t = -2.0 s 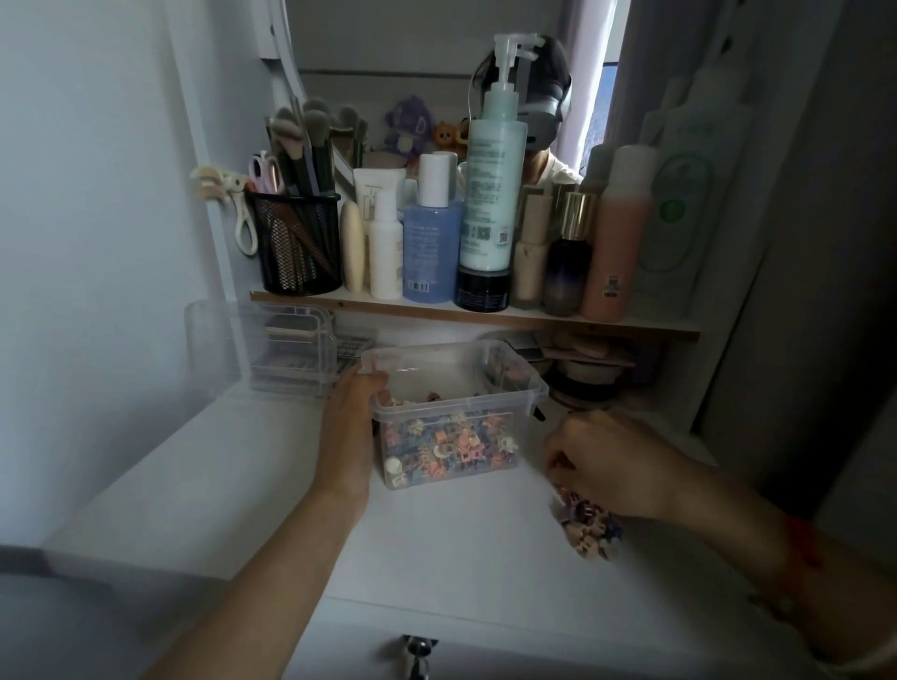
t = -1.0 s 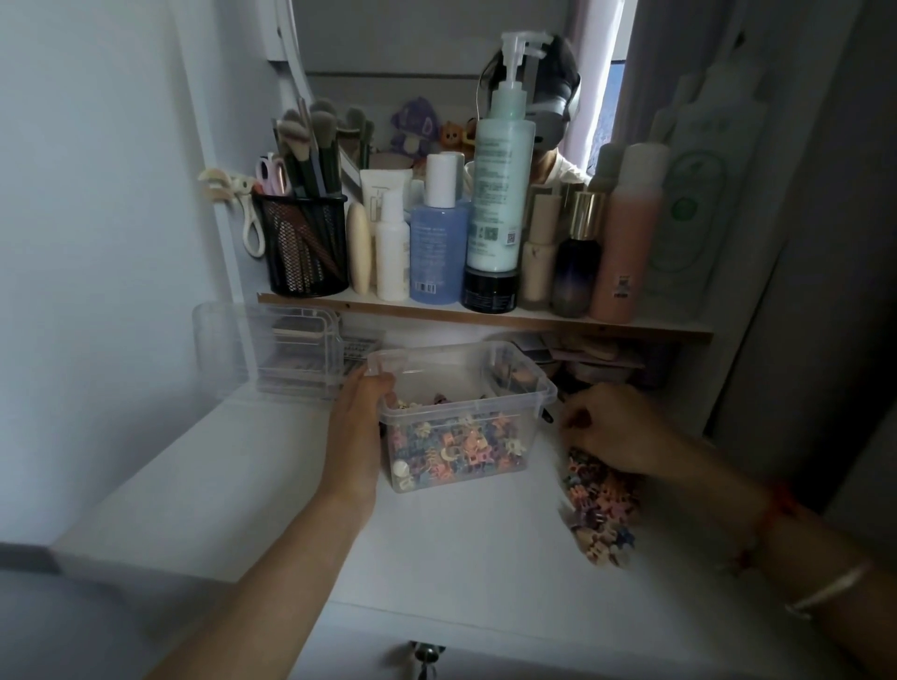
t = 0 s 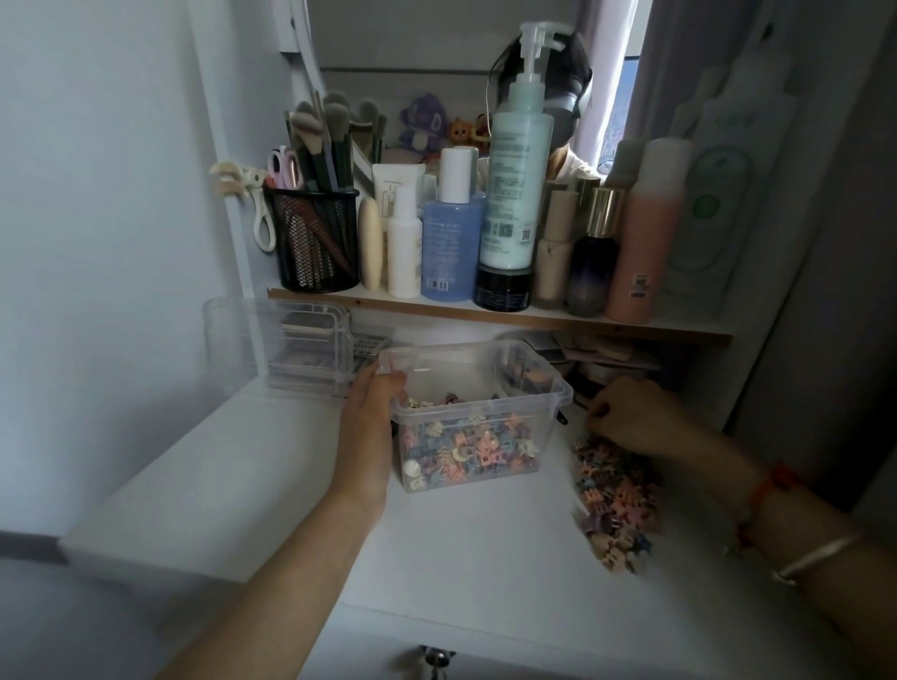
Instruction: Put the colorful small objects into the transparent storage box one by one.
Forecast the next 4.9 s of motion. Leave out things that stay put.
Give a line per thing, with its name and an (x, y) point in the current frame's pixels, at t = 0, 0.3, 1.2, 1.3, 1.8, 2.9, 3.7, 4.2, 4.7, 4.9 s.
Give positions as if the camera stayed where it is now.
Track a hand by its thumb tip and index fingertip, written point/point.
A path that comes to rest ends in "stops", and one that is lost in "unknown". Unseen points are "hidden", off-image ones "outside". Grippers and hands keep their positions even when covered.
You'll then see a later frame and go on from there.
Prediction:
right hand: (590, 417)/(594, 427) (592, 421)/(582, 422) (579, 427)/(563, 422) (581, 432)/(560, 431) (566, 350)/(556, 342) (606, 417)/(591, 417) (581, 390)/(566, 391) (569, 353)/(555, 335) (595, 415)/(575, 415) (561, 330)/(552, 317)

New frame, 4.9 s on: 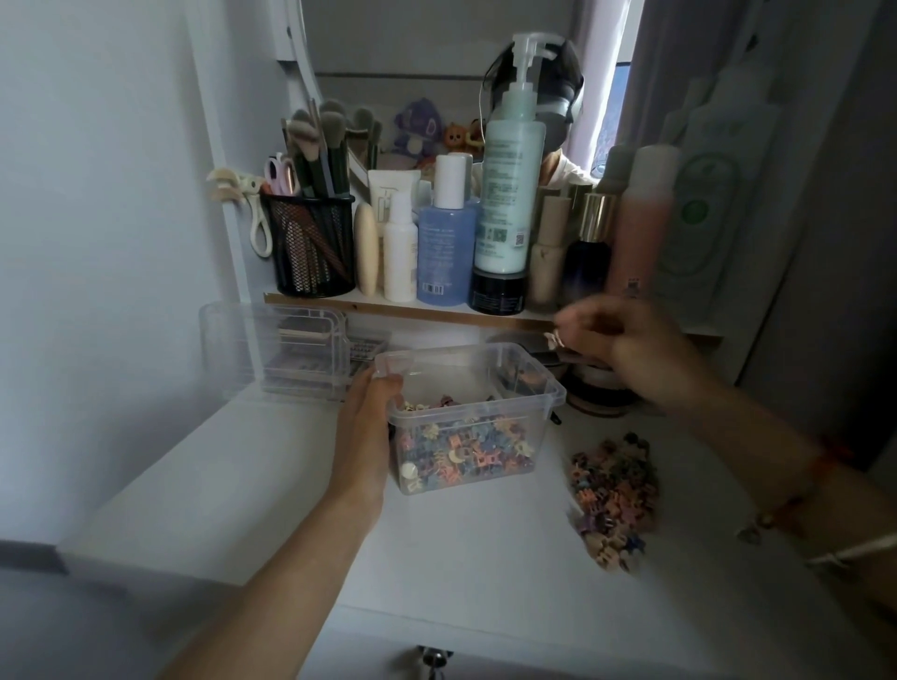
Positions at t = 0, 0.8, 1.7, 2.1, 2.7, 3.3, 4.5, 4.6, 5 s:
left hand: (395, 372)/(409, 357) (398, 371)/(410, 354) (408, 376)/(415, 382) (413, 375)/(421, 369) (411, 372)/(420, 358) (410, 372)/(421, 366) (391, 364)/(402, 351) (391, 363)/(402, 352) (394, 359)/(405, 340)
right hand: (555, 333)/(546, 320) (591, 409)/(572, 408) (579, 344)/(566, 324) (607, 382)/(598, 381) (590, 444)/(572, 441) (574, 414)/(538, 403) (569, 447)/(561, 448) (578, 413)/(563, 423) (567, 341)/(559, 349)

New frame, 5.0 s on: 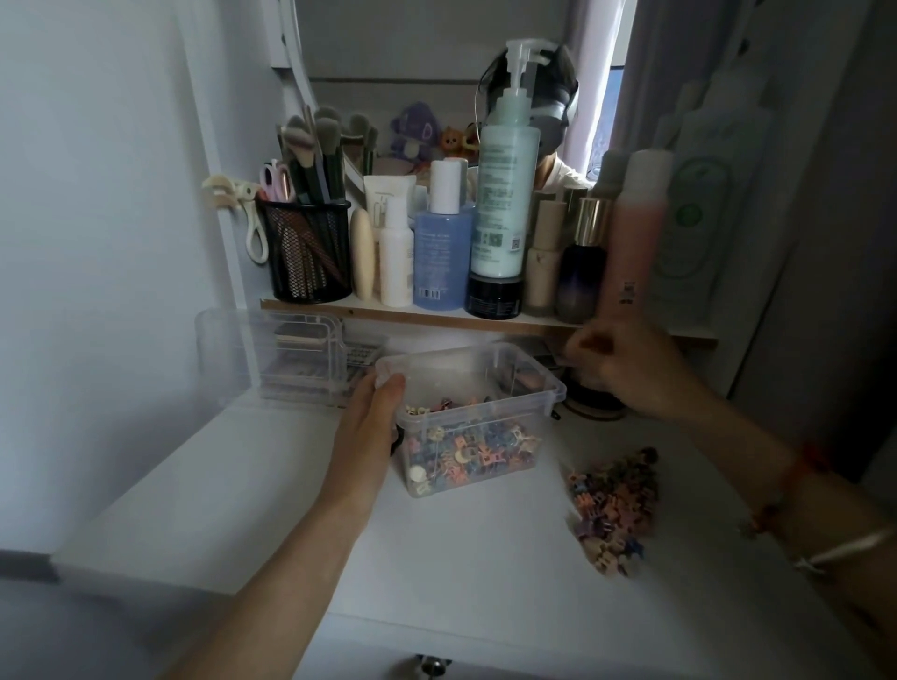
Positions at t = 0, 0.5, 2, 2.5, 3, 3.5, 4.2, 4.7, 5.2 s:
left hand: (390, 364)/(401, 345) (394, 368)/(409, 358) (395, 372)/(407, 368) (391, 371)/(405, 361) (393, 373)/(408, 365) (391, 368)/(405, 356) (392, 371)/(406, 363) stops
right hand: (563, 345)/(555, 353) (543, 331)/(535, 323) (575, 462)/(564, 457) (580, 363)/(555, 358) (649, 429)/(617, 425) (582, 380)/(560, 363) (613, 436)/(583, 434) (592, 416)/(578, 422) (604, 431)/(586, 426)

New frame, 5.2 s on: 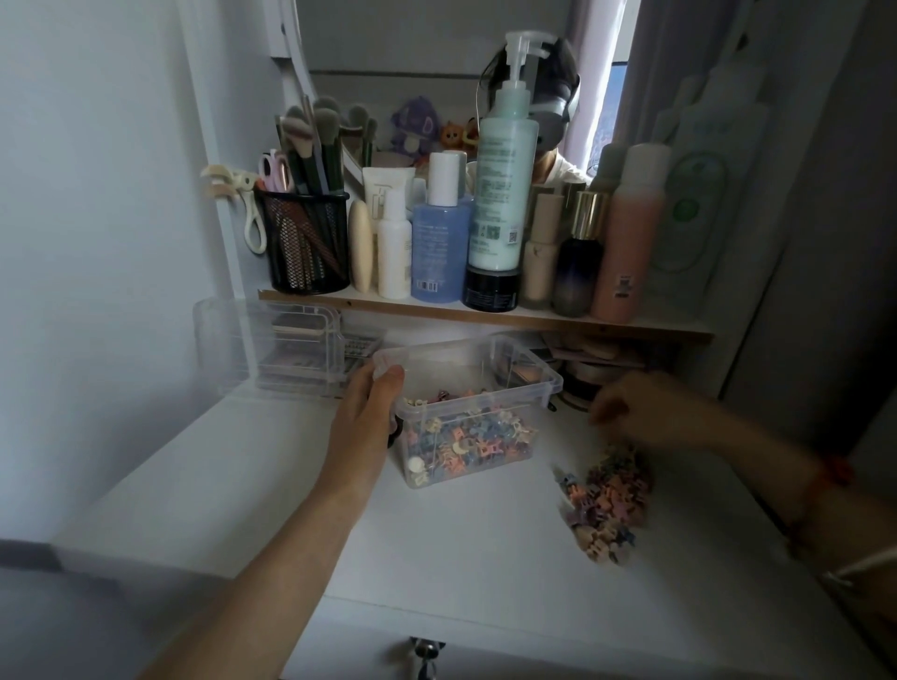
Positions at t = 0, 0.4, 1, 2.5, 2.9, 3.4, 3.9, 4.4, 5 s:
transparent storage box: (467, 411) (467, 411) (466, 412) (469, 411) (468, 411) (470, 411) (449, 415) (453, 416) (462, 417)
small blue hair clip: hidden hidden hidden (470, 587) (470, 587) (470, 587) (478, 584) (512, 513) (482, 537)
small cream hair clip: hidden hidden hidden hidden (563, 431) (526, 330) hidden hidden hidden
left hand: (390, 364)/(401, 360) (389, 361)/(404, 355) (388, 359)/(401, 349) (393, 362)/(407, 363) (391, 364)/(406, 357) (395, 364)/(410, 362) (375, 374)/(388, 368) (379, 373)/(389, 366) (384, 370)/(395, 357)
right hand: (599, 424)/(581, 419) (533, 320)/(523, 314) (616, 424)/(597, 433) (571, 369)/(549, 352) (567, 349)/(544, 342) (532, 322)/(526, 301) (440, 561)/(430, 559) (506, 480)/(484, 500) (483, 473)/(469, 459)

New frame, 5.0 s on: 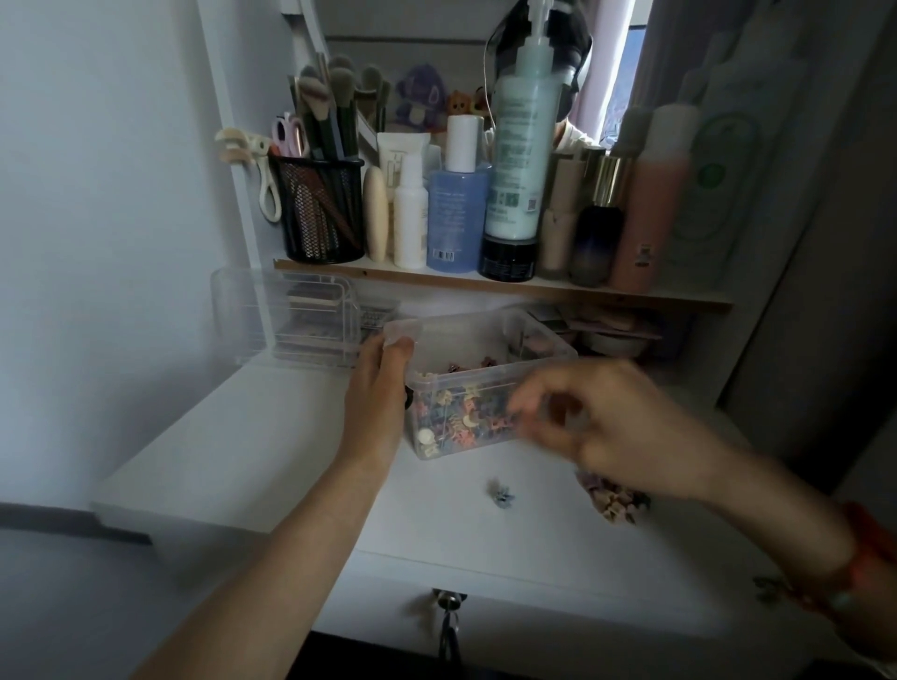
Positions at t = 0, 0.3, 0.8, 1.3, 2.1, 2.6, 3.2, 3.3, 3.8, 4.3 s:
transparent storage box: (479, 384) (476, 384) (479, 383) (479, 383) (481, 385) (492, 386) (491, 384) (491, 384) (492, 385) (513, 379)
small blue hair clip: (503, 496) (495, 392) hidden hidden hidden hidden hidden hidden hidden hidden
left hand: (402, 337)/(413, 325) (404, 339)/(414, 326) (402, 338)/(414, 327) (402, 336)/(413, 322) (403, 337)/(416, 328) (412, 329)/(431, 329) (414, 327)/(434, 322) (413, 327)/(432, 323) (411, 327)/(429, 323) (431, 319)/(451, 324)
right hand: (504, 435)/(490, 422) (496, 382)/(482, 374) (565, 437)/(562, 435) (545, 312)/(527, 295) (588, 420)/(588, 415) (592, 365)/(584, 362) (575, 308)/(566, 307) (601, 347)/(585, 343) (619, 408)/(611, 405) (615, 323)/(621, 313)

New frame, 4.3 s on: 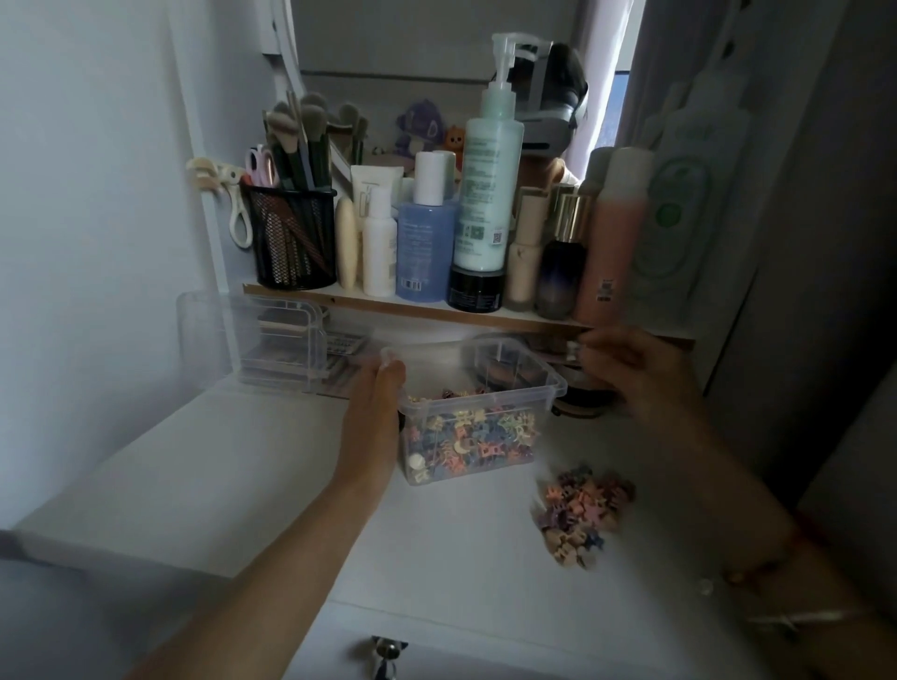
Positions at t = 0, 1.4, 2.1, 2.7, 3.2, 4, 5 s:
left hand: (391, 349)/(411, 353) (398, 354)/(413, 365) (401, 362)/(414, 371) stops
right hand: (576, 356)/(579, 347) (578, 362)/(567, 342) (561, 343)/(551, 326) (585, 358)/(588, 358) (532, 488)/(522, 482) (530, 465)/(515, 469) (537, 431)/(532, 436)

